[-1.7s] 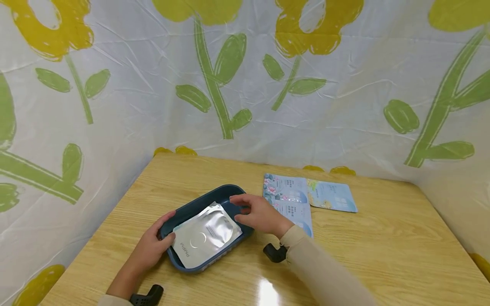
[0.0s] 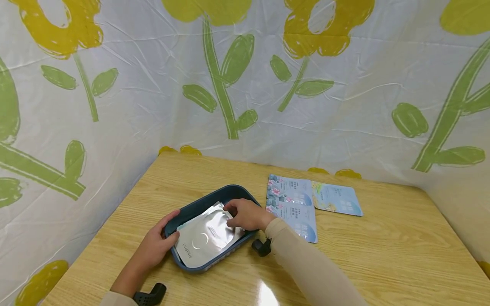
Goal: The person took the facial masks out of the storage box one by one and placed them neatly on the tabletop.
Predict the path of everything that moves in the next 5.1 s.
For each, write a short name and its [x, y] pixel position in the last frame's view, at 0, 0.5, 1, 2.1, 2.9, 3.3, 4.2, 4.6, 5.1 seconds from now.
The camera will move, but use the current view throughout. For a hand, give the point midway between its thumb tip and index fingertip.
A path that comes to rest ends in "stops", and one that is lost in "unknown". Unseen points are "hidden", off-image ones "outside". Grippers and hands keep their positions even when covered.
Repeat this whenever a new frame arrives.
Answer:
silver foil facial mask packet: [208, 235] [208, 233] [205, 235] [250, 208] [326, 217] [351, 227] [348, 231] stops
right hand: [233, 217] [229, 214] [221, 228] [271, 208] [349, 219] [375, 229] [368, 231] [367, 229] [373, 225]

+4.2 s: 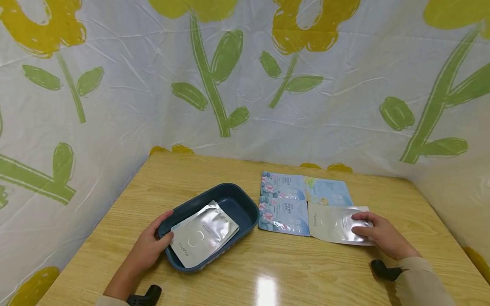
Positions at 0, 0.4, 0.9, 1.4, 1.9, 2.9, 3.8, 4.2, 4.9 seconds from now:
right hand: [360, 224] [358, 222] [364, 218] [363, 201] [327, 196] [252, 205] [229, 215] stops

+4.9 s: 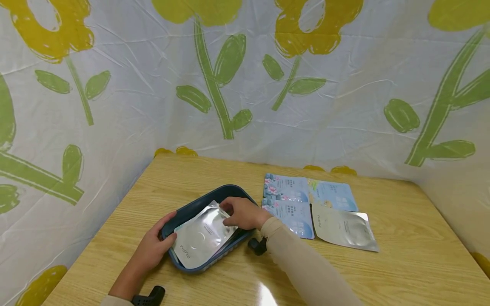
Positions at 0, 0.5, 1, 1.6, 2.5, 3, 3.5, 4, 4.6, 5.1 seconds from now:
silver foil facial mask packet: [205, 235] [203, 233] [198, 232] [201, 227] [279, 215] [310, 234] [292, 249] [289, 252] [289, 253] [280, 257]
right hand: [229, 215] [226, 213] [213, 220] [222, 220] [305, 214] [333, 238] [316, 254] [311, 258] [318, 256] [325, 251]

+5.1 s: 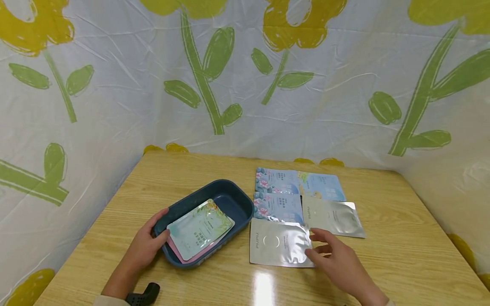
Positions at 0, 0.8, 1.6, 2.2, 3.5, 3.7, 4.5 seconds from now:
right hand: [315, 240] [253, 207] [217, 194] [214, 195] [217, 201] stops

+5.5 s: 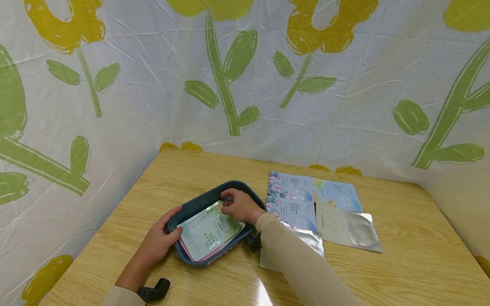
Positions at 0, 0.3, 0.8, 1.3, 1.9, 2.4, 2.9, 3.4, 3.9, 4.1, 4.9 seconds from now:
right hand: [229, 203] [226, 206] [226, 205] [226, 205] [227, 204] [226, 204] [228, 205] [226, 212] [225, 211] [225, 211] [223, 224]

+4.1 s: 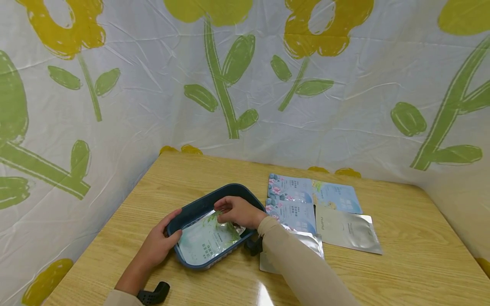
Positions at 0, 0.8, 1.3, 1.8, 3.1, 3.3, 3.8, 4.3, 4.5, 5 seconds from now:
pale green facial mask packet: [209, 236] [208, 236] [208, 236] [208, 233] [264, 213] [278, 214] [318, 231] [349, 252] [360, 259] [364, 267]
right hand: [224, 214] [222, 226] [221, 231] [223, 224] [280, 207] [295, 209] [335, 226] [367, 246] [379, 254] [382, 263]

